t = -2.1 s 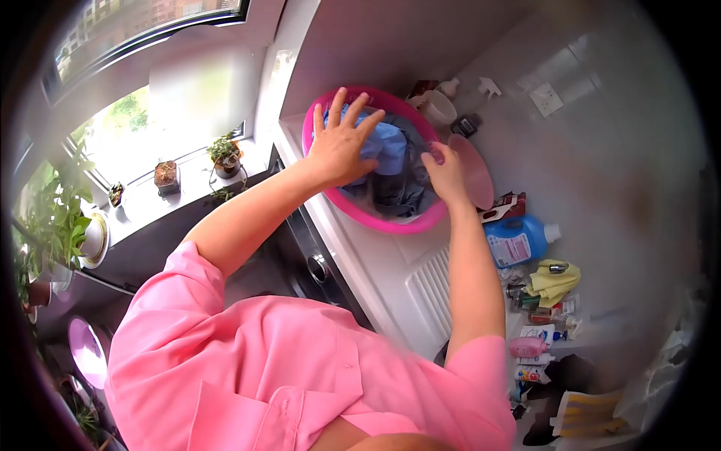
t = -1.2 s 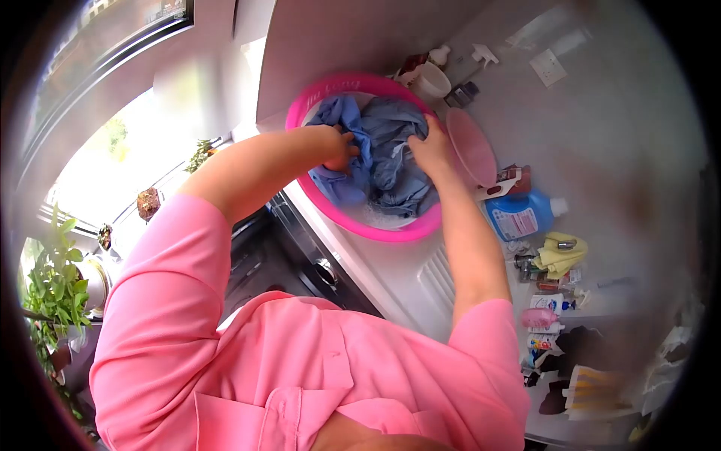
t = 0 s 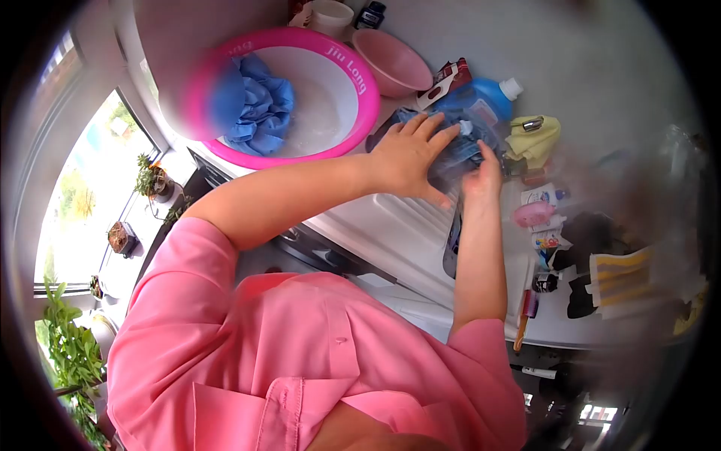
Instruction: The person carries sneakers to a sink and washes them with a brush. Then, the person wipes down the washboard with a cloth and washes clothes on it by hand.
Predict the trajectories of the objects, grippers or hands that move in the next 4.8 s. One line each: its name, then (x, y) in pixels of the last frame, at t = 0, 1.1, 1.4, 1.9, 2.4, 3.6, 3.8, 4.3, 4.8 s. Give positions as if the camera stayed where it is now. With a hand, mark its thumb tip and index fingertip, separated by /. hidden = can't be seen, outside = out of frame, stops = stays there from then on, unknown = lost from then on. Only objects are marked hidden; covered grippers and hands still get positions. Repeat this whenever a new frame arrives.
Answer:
gray-blue denim jeans: (448, 147) (436, 164) (438, 164) (450, 137) (455, 144) (383, 141) (379, 150) (382, 137) (386, 136)
left hand: (444, 201)/(454, 127) (447, 129)/(449, 123) (413, 117)/(413, 111) (483, 55)/(479, 54) (442, 5)/outside (437, 174)/(438, 158) (435, 188)/(436, 175) (442, 163)/(439, 150) (407, 163)/(423, 135)
right hand: (476, 140)/(473, 134) (455, 183)/(452, 178) (485, 185)/(483, 178) (420, 190)/(440, 166) (512, 183)/(514, 167) (440, 170)/(446, 160) (440, 177)/(443, 175) (441, 154)/(444, 154) (434, 179)/(458, 155)

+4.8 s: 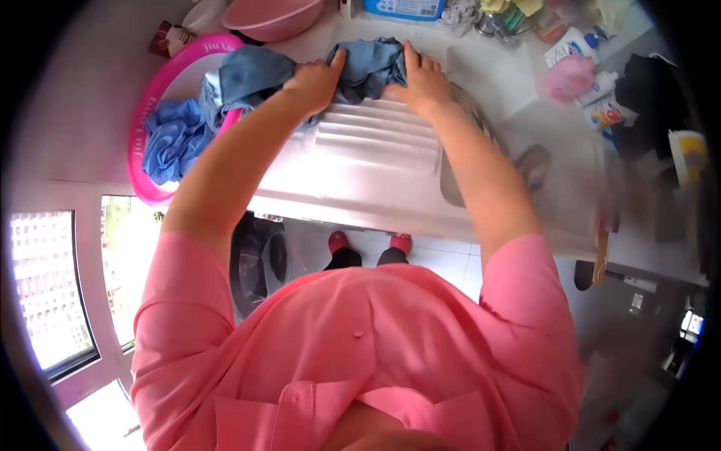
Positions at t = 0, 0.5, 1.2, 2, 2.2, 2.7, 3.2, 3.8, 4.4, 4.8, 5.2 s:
gray-blue denim jeans: (304, 77) (305, 62) (301, 84) (311, 91) (302, 75) (303, 74) (299, 88) (304, 89) (318, 87) (349, 72) (312, 90)
left hand: (338, 91)/(340, 48) (212, 19)/(229, 2) (383, 94)/(384, 75) (389, 138)/(395, 96) (390, 77)/(394, 55) (390, 65)/(381, 53) (382, 92)/(381, 73) (392, 99)/(392, 79) (321, 92)/(342, 37) (306, 59)/(319, 41) (363, 113)/(371, 76)
right hand: (393, 87)/(408, 42) (462, 77)/(451, 58) (393, 71)/(401, 68) (382, 124)/(397, 94) (390, 56)/(399, 45) (408, 115)/(402, 104) (388, 67)/(395, 62) (385, 82)/(398, 76) (405, 128)/(416, 77) (485, 99)/(493, 99) (386, 118)/(400, 100)

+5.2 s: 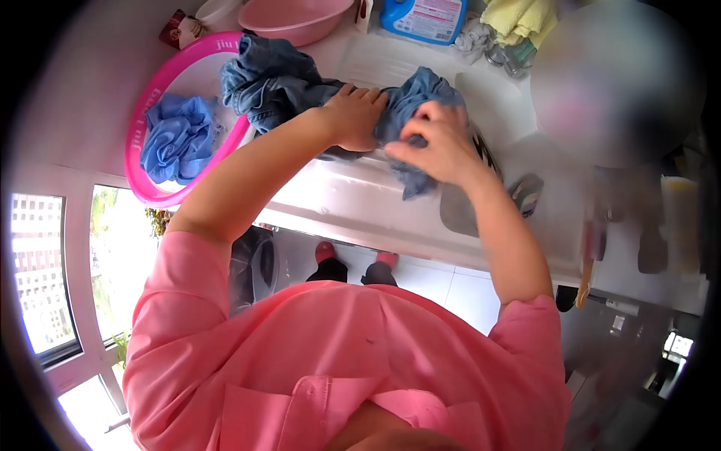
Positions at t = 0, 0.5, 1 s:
gray-blue denim jeans: (327, 104) (327, 130) (350, 116)
left hand: (374, 132)/(385, 96) (384, 166)/(381, 136) (388, 137)/(396, 95)
right hand: (400, 143)/(414, 126) (399, 153)/(404, 144) (385, 119)/(399, 89)

